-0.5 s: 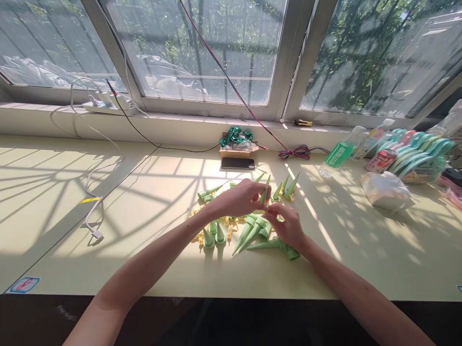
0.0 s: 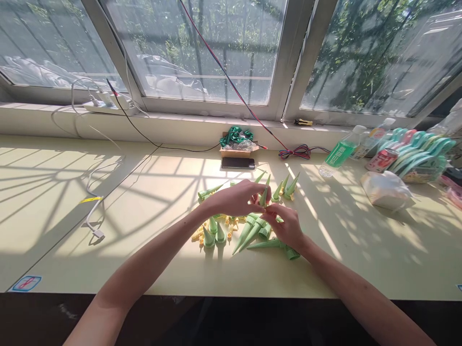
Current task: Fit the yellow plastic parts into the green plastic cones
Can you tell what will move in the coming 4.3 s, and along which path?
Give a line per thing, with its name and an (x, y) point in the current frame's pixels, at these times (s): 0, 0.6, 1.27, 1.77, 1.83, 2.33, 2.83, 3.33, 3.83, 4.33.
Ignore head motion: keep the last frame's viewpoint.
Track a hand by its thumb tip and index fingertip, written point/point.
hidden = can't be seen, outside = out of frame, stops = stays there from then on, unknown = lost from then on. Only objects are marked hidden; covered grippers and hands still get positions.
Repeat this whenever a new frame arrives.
green plastic cone: (264, 195) (264, 194) (265, 189) (255, 167) (255, 166) (256, 169) (243, 156) (254, 166) (252, 166) (249, 164)
left hand: (265, 211)/(266, 207) (266, 207)/(266, 206) (266, 199)/(262, 200) (264, 176)/(260, 178) (264, 175)/(260, 177) (266, 178)/(261, 181) (259, 163)/(251, 166) (267, 170)/(259, 177) (265, 170)/(258, 177) (261, 169)/(256, 176)
right hand: (263, 214)/(265, 218) (264, 214)/(266, 218) (270, 208)/(269, 215) (236, 226)/(246, 230) (235, 223)/(243, 228) (242, 222)/(236, 228) (256, 201)/(257, 209) (273, 168)/(276, 173) (271, 179)/(266, 179) (273, 179)/(271, 179)

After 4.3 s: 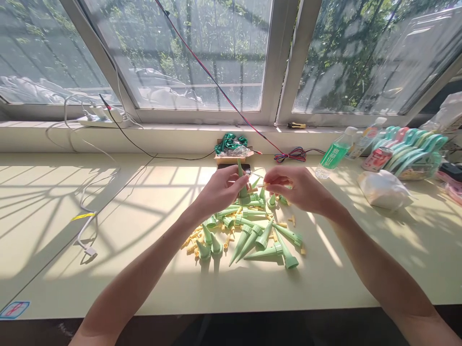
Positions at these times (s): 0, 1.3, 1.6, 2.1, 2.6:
small yellow plastic part: (264, 184) (257, 189) stops
right hand: (266, 187)/(264, 187) (261, 196)/(260, 193) (260, 196)/(258, 194) (259, 193)/(258, 197) (259, 191)/(259, 197)

